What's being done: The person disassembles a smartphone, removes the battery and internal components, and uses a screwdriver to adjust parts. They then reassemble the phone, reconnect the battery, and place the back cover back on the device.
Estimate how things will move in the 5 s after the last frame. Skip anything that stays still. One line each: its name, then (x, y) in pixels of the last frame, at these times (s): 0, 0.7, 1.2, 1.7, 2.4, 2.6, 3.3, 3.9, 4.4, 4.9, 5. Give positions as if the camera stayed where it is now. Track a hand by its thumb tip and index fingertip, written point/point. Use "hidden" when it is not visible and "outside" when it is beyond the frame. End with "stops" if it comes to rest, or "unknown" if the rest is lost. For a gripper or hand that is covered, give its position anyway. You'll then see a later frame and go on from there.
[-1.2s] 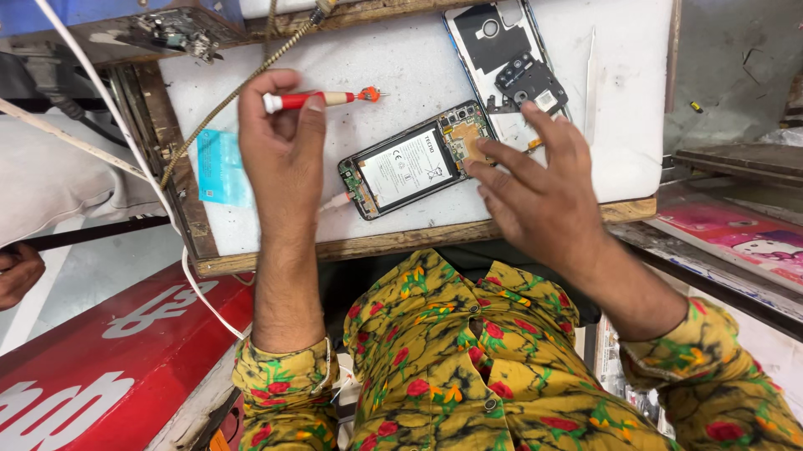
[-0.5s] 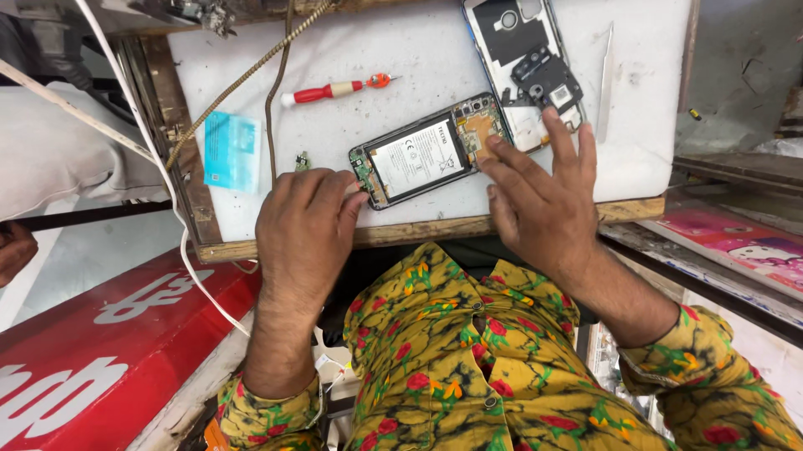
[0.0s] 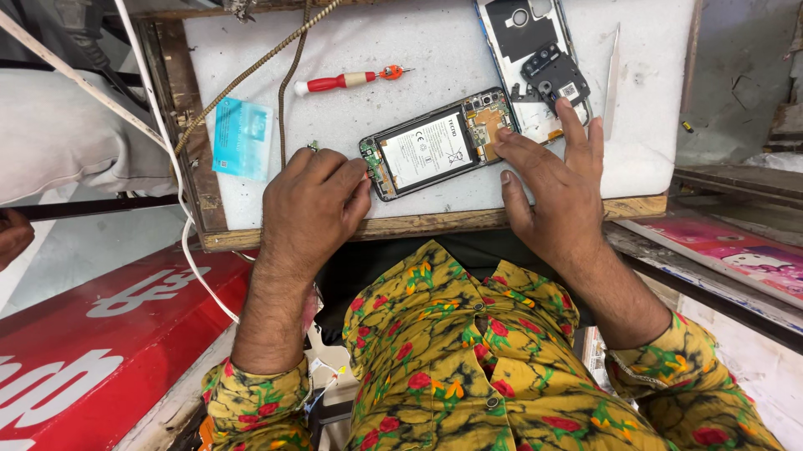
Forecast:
opened smartphone with exposed battery: (439, 144) (439, 143) (447, 134) (447, 137) (445, 136) (446, 134) (442, 141) (432, 151) (428, 153) (458, 158) (455, 159)
white charging cable: (366, 176) (370, 176) hidden hidden hidden hidden hidden (369, 158) (351, 170) (392, 214) (386, 213)
left hand: (365, 181)/(361, 168) (395, 179)/(388, 160) (458, 163)/(478, 158) (463, 163)/(480, 141) (445, 184)/(475, 153) (452, 183)/(475, 157) (405, 156)/(385, 111) (379, 158)/(368, 127) (388, 165)/(389, 170) (430, 200)/(428, 206) (425, 212)/(419, 201)
right hand: (511, 176)/(499, 145) (543, 169)/(537, 148) (555, 170)/(553, 145) (549, 172)/(537, 158) (531, 180)/(514, 172) (531, 179)/(514, 171) (493, 202)/(479, 188) (443, 195)/(431, 167) (445, 200)/(429, 176) (456, 222)/(473, 213) (457, 221)/(470, 216)

